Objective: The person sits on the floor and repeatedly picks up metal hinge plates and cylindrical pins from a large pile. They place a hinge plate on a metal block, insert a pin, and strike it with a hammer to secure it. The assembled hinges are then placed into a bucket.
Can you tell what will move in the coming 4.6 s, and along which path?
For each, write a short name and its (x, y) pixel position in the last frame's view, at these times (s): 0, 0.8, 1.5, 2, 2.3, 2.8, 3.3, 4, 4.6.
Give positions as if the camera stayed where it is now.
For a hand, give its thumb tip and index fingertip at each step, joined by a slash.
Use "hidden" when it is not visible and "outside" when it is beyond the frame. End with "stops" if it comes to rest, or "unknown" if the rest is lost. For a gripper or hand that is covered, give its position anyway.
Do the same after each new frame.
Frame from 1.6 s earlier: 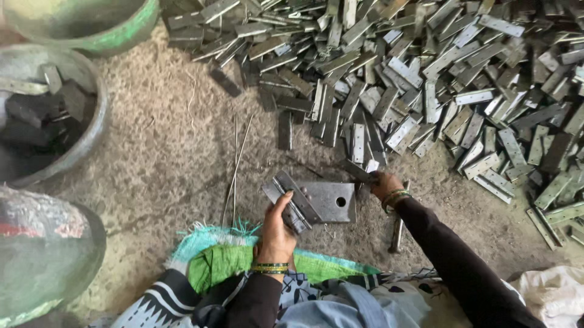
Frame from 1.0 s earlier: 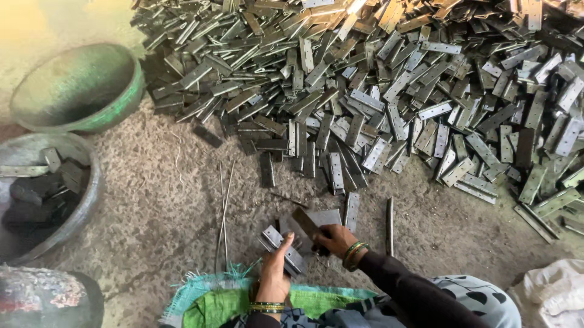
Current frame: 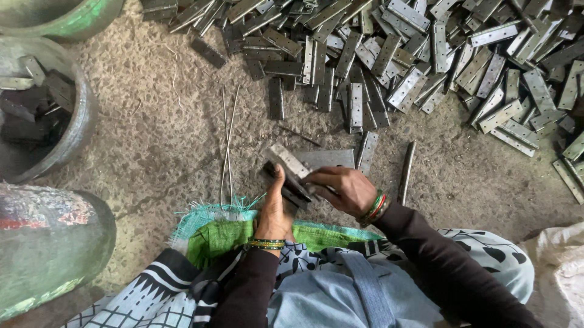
stack of metal hinges: (287, 185) (268, 187) (280, 193) stops
steel hinge plate: (367, 152) (365, 140) (320, 154) hidden hidden hidden hidden hidden hidden
shiny steel hinge plate: (356, 107) (356, 107) (356, 107) (351, 110) (342, 112) (345, 166) (345, 166) (345, 166) (361, 160)
dark steel hinge plate: hidden hidden hidden hidden (357, 90) (373, 128) (330, 152) hidden hidden
left hand: (278, 174)/(292, 173) (273, 182)/(278, 174) (290, 220)/(288, 179) (287, 210)/(287, 184) (293, 195)/(292, 184) (288, 185)/(292, 183) (291, 213)/(291, 185) (285, 191)/(284, 186) (285, 188)/(289, 180)
right hand: (317, 185)/(313, 179) (376, 139)/(382, 129) (334, 167)/(336, 165) (347, 131)/(364, 116) (349, 137)/(362, 117) (381, 138)/(379, 137) (339, 164)/(343, 157) (323, 176)/(326, 172) (368, 163)/(374, 158)

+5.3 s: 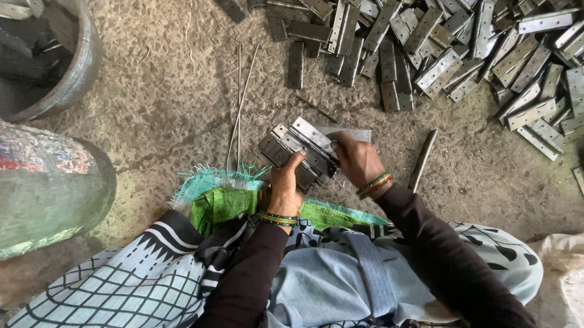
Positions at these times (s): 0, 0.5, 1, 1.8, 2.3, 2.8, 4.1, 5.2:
stack of metal hinges: (292, 158) (291, 154) (293, 152) (297, 165) (282, 162) (286, 157) (296, 156) (325, 141)
long steel bolt used as hammer: (422, 161) (422, 161) (422, 161) (422, 161) (422, 161) (422, 161) (422, 161) (403, 145)
shiny steel hinge plate: (315, 139) (299, 139) hidden hidden hidden hidden hidden hidden
dark steel hinge plate: (388, 62) (388, 62) (385, 52) (344, 144) hidden hidden hidden hidden
brownish steel hinge plate: (390, 95) (390, 95) (390, 95) (390, 95) (390, 95) (384, 81) (350, 135) hidden
left hand: (304, 155)/(299, 151) (300, 155)/(304, 151) (298, 151)/(295, 143) (309, 176)/(305, 150) (288, 154)/(289, 150) (296, 155)/(295, 151) (301, 153)/(301, 145) (340, 157)/(330, 132)
right hand: (336, 144)/(332, 141) (327, 168)/(322, 159) (384, 71)/(400, 63) (362, 152)/(358, 147) (319, 174)/(310, 160) (381, 109)/(401, 96) (356, 137)/(356, 140) (402, 148)/(391, 155)

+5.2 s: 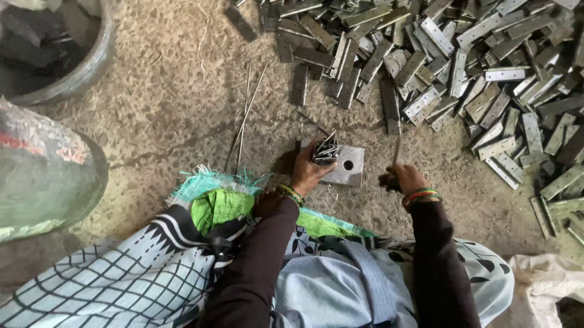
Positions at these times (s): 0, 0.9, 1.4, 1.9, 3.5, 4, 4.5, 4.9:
long steel bolt used as hammer: (395, 159) (352, 147) (330, 153) (350, 150) (366, 153) (366, 157) (360, 163) (354, 165)
thin bent wire tongs: (247, 114) (247, 114) (247, 114) (247, 114) (247, 114) (247, 114) (247, 114) (245, 100)
right hand: (393, 164)/(382, 170) (359, 173)/(355, 182) (348, 177)/(351, 193) (360, 173)/(358, 184) (364, 163)/(373, 154) (367, 164)/(370, 157) (364, 169)/(367, 163) (360, 165)/(362, 161)

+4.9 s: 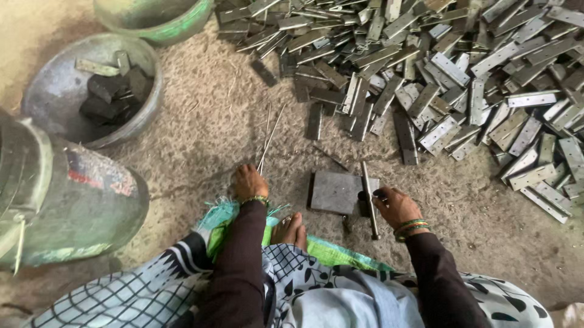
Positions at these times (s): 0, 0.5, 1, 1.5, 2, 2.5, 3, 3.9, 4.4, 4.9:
long steel bolt used as hammer: (370, 200) (384, 198) (381, 205) (379, 191) (380, 199) stops
thin bent wire tongs: (267, 141) (341, 83) (371, 55) (362, 134) (405, 131) (491, 9) (455, 92) (417, 74) (389, 145) (368, 7)
left hand: (263, 176)/(251, 164) (328, 115)/(325, 92) (360, 88)/(357, 72) (361, 161)/(352, 148) (347, 204)/(344, 176) (338, 196)/(339, 179) (339, 194)/(340, 177) (340, 192)/(337, 177) (347, 186)/(341, 175) (343, 194)/(339, 179)
right hand: (375, 199)/(378, 195) (381, 191)/(385, 187) (380, 197)/(384, 192) (378, 188)/(379, 191) (410, 166)/(414, 153) (486, 32)/(491, 29) (452, 131)/(452, 131) (411, 108)/(416, 103) (393, 178)/(399, 169) (375, 32)/(383, 25)

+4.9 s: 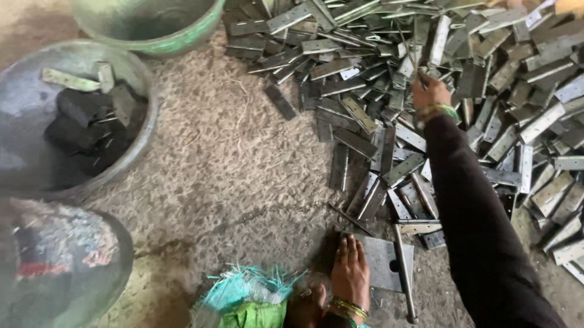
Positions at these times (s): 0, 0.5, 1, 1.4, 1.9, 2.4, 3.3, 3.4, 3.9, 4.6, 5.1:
thin bent wire tongs: (411, 50) (429, 152) (423, 139) (407, 60) (436, 195) (426, 133) (452, 204) (468, 244) (396, 72) (413, 168) (432, 177)
right hand: (415, 79)/(421, 71) (435, 207)/(439, 193) (432, 191)/(439, 173) (396, 89)/(400, 84) (451, 245)/(453, 229) (446, 201)/(449, 182) (475, 262)/(477, 247) (492, 307)/(492, 291) (405, 112)/(410, 100) (428, 231)/(430, 214) (456, 245)/(458, 226)

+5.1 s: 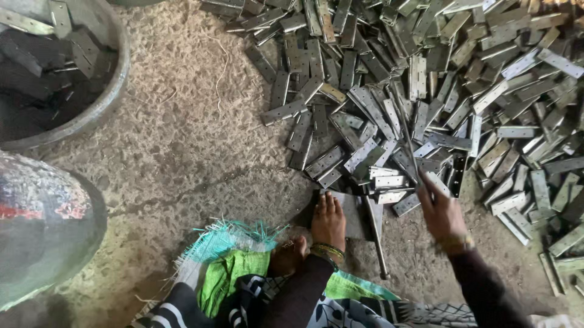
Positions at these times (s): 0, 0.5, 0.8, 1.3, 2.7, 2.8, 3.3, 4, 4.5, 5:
thin bent wire tongs: (404, 132) (400, 57) (419, 121) (440, 112) (479, 114) (510, 80) (503, 138) (492, 226) (497, 197) (492, 225)
left hand: (338, 211)/(336, 197) (334, 217)/(333, 197) (341, 214)/(339, 196) (342, 216)/(336, 198) (339, 218)/(340, 196) (337, 229)/(338, 199) (326, 227)/(333, 202) (343, 216)/(347, 194) (338, 234)/(341, 200) (365, 295)/(375, 248)
right hand: (423, 191)/(425, 176) (402, 98)/(401, 89) (425, 185)/(428, 169) (439, 168)/(445, 156) (467, 163)/(473, 150) (492, 119)/(502, 109) (483, 119)/(486, 118) (479, 276)/(474, 262) (465, 225)/(470, 236) (398, 227)/(394, 211)

